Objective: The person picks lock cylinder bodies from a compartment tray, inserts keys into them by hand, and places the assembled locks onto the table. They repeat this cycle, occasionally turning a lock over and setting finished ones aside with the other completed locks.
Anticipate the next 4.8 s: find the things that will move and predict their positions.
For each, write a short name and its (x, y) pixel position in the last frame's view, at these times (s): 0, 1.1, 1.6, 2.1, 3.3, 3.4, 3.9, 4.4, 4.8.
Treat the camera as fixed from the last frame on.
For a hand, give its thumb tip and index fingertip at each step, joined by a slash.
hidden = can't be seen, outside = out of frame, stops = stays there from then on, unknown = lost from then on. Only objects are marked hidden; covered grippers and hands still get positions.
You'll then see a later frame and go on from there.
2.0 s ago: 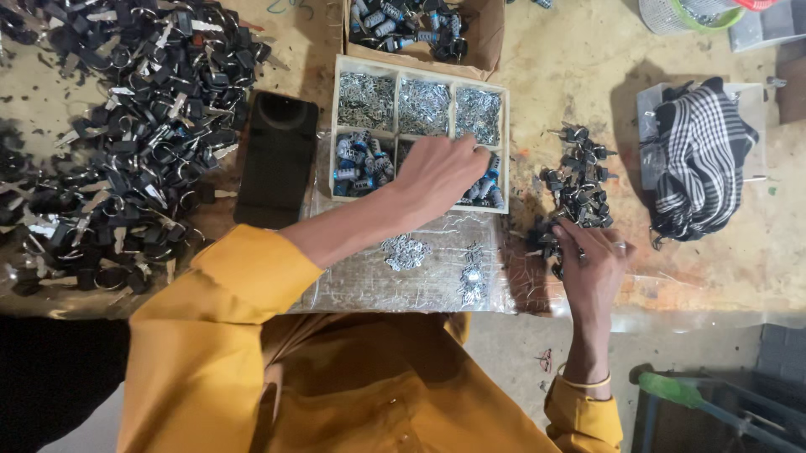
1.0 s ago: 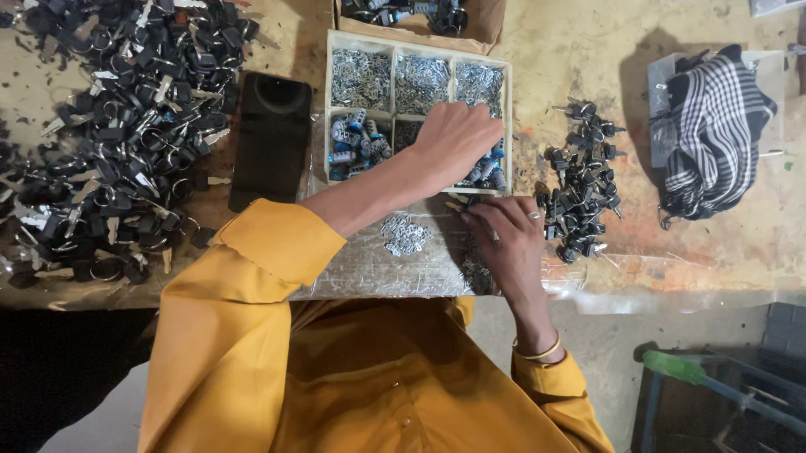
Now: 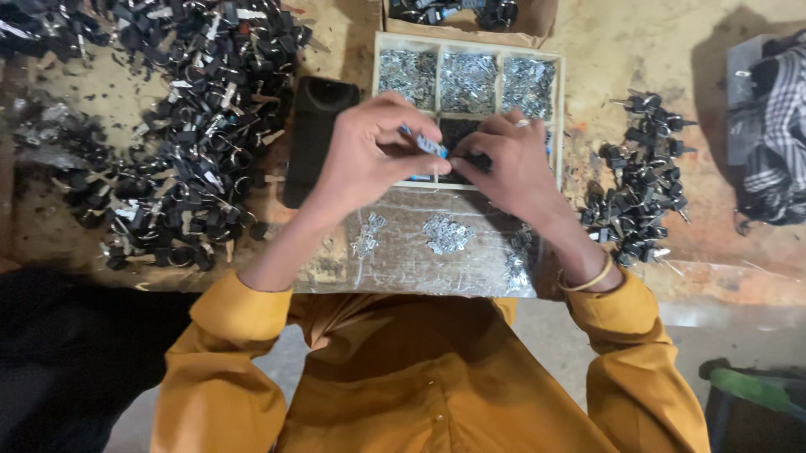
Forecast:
lock cylinder with blue cap: (426, 143) (464, 160) (469, 161) (473, 163) (476, 156) (476, 156) (471, 169) stops
left hand: (443, 164)/(438, 140) (462, 174)/(461, 150) (467, 174)/(464, 156) (469, 179)/(466, 161) (468, 172)/(467, 148) (468, 174)/(467, 151) (473, 180)/(468, 159) (478, 183)/(475, 164) (478, 181)/(475, 165)
right hand: (458, 165)/(466, 157) (484, 162)/(484, 152) (481, 167)/(479, 158) (486, 177)/(487, 163) (498, 152)/(503, 145) (498, 152)/(507, 143) (482, 170)/(478, 160) stops

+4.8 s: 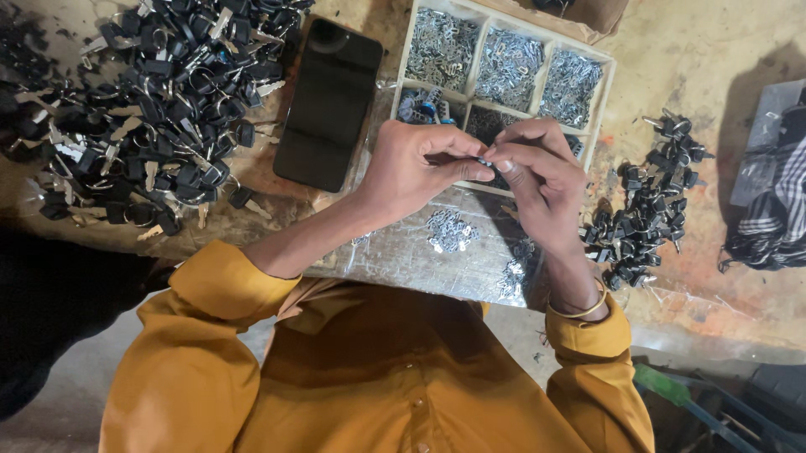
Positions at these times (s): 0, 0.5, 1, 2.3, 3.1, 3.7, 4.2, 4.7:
lock cylinder with blue cap: (484, 161) (484, 158) (495, 156) (486, 158) (493, 150) (490, 154) (486, 156) (487, 142)
left hand: (484, 171)/(485, 153) (485, 169)/(483, 151) (480, 164)/(488, 144) (479, 169)/(481, 154) (479, 161)/(480, 146) (475, 165)/(477, 152) (476, 168)/(478, 153) (474, 155)/(471, 137)
right hand: (494, 160)/(490, 154) (495, 163)/(499, 145) (517, 143)/(520, 137) (500, 157)/(506, 149) (507, 154)/(511, 145) (515, 146)/(528, 142) (499, 155)/(495, 142) (542, 199)/(548, 183)

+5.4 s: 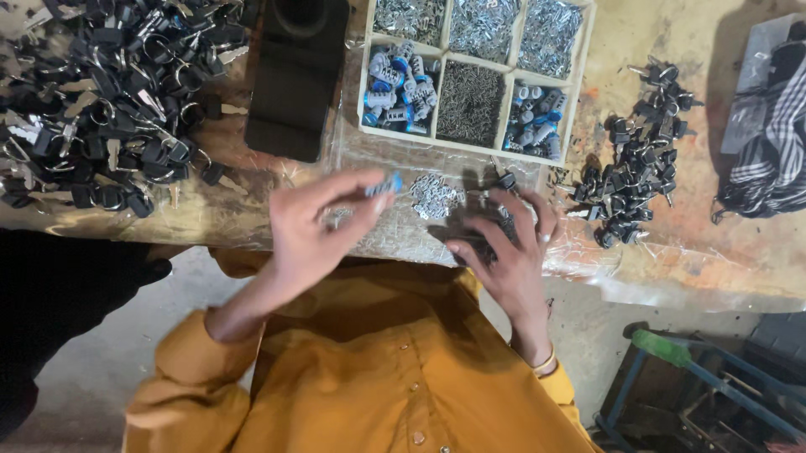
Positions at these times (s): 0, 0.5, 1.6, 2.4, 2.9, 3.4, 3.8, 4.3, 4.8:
lock cylinder with blue cap: (384, 186) (397, 253) (411, 258) (422, 251) (368, 239) (395, 242) (401, 239) (375, 235) (422, 247)
left hand: (380, 194)/(383, 173) (392, 266)/(390, 245) (404, 272)/(402, 250) (416, 267)/(415, 246) (363, 257)/(357, 235) (391, 257)/(388, 235) (395, 258)/(392, 239) (367, 252)/(364, 232) (416, 263)/(414, 245)
right hand: (450, 246)/(470, 224) (448, 292)/(442, 279) (488, 265)/(502, 251) (435, 258)/(452, 246) (393, 214)/(389, 181) (424, 265)/(424, 259) (414, 252)/(434, 238) (399, 260)/(402, 230) (453, 248)/(459, 240)

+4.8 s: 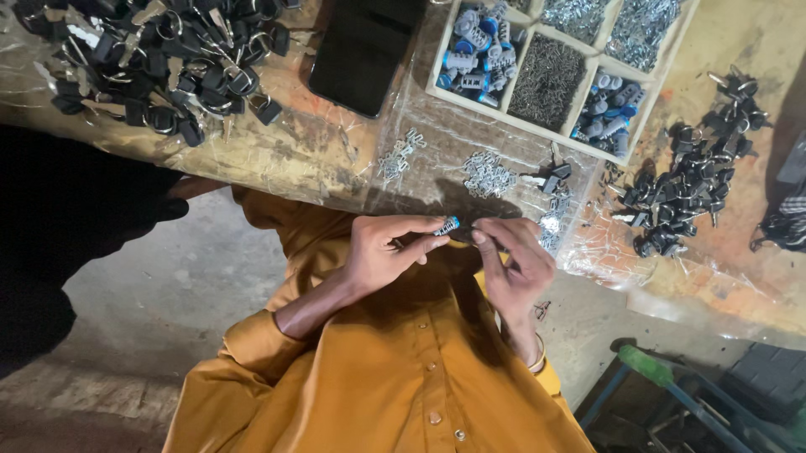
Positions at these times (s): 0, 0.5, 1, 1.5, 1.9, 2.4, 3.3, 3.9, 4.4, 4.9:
right hand: (477, 232)/(486, 225) (456, 244)/(465, 238) (456, 241)/(481, 222) (458, 245)/(465, 238) (456, 237)/(457, 226) (473, 226)/(477, 209) (460, 255)/(467, 250) (464, 234)/(465, 229) (454, 239)/(481, 220) (442, 251)/(458, 237)

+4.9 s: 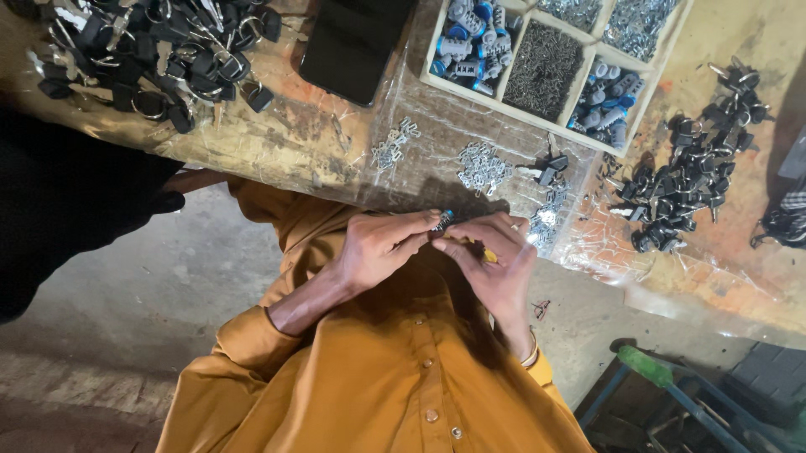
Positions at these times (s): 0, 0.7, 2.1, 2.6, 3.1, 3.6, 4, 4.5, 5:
lock cylinder with blue cap: (442, 223) (443, 219) (448, 235) (447, 234) (438, 233) (445, 232) (419, 209) (440, 231) (416, 210)
black-headed keys on a ring: (549, 169) (549, 169) (582, 227) (479, 240) (468, 236) (472, 233) (507, 229) (473, 236) (510, 220)
left hand: (426, 234)/(433, 218) (437, 235)/(433, 216) (446, 244)/(452, 218) (449, 237)/(452, 225) (436, 240)/(437, 225) (440, 237)/(443, 223) (415, 216)/(416, 202) (433, 236)/(437, 219) (410, 213)/(412, 200)
right hand: (439, 246)/(455, 233) (493, 230)/(495, 223) (571, 217)/(590, 218) (471, 248)/(478, 229) (456, 244)/(464, 229) (463, 241)/(473, 224) (502, 233)/(512, 217) (458, 242)/(466, 227) (508, 227)/(511, 217)

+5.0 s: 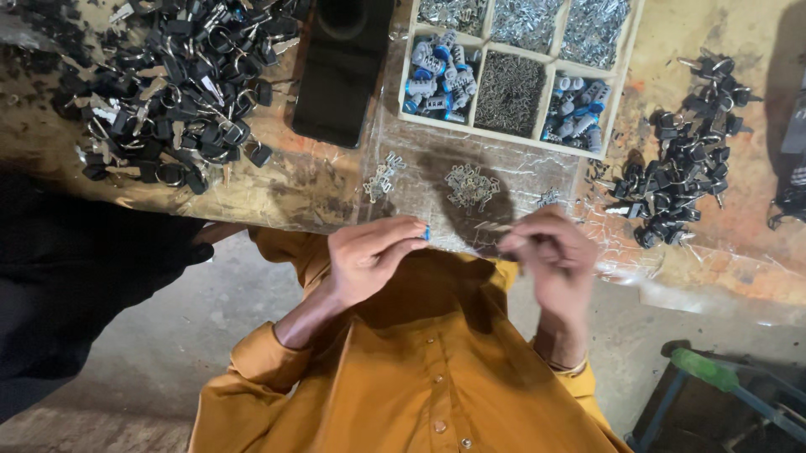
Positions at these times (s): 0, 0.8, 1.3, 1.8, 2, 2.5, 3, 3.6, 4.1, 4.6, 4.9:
lock cylinder with blue cap: (423, 234) (444, 255) (445, 262) (442, 264) (485, 274) hidden hidden hidden hidden hidden hidden
black-headed keys on a ring: (514, 233) (474, 241) (481, 259) (467, 265) (504, 261) hidden hidden hidden hidden hidden hidden
black-headed keys on a ring: hidden hidden hidden hidden hidden hidden (639, 197) (612, 183) (617, 204) (549, 178) (537, 177)
left hand: (418, 238)/(418, 225) (434, 266)/(428, 253) (436, 259)/(387, 252) (433, 263)/(387, 258) (440, 273)/(412, 264) (433, 256)/(429, 240) (459, 241)/(461, 225) (520, 97)/(549, 77) (514, 97)/(542, 85) (467, 104)/(478, 75) (481, 110)/(489, 88)
right hand: (515, 239)/(516, 229) (452, 262)/(450, 242) (475, 262)/(478, 250) (467, 278)/(460, 266) (543, 270)/(509, 265) (655, 64)/(657, 62) (645, 193)/(657, 182) (594, 186)/(607, 168) (607, 188)/(617, 186) (552, 189)/(564, 188) (532, 185)/(545, 167)

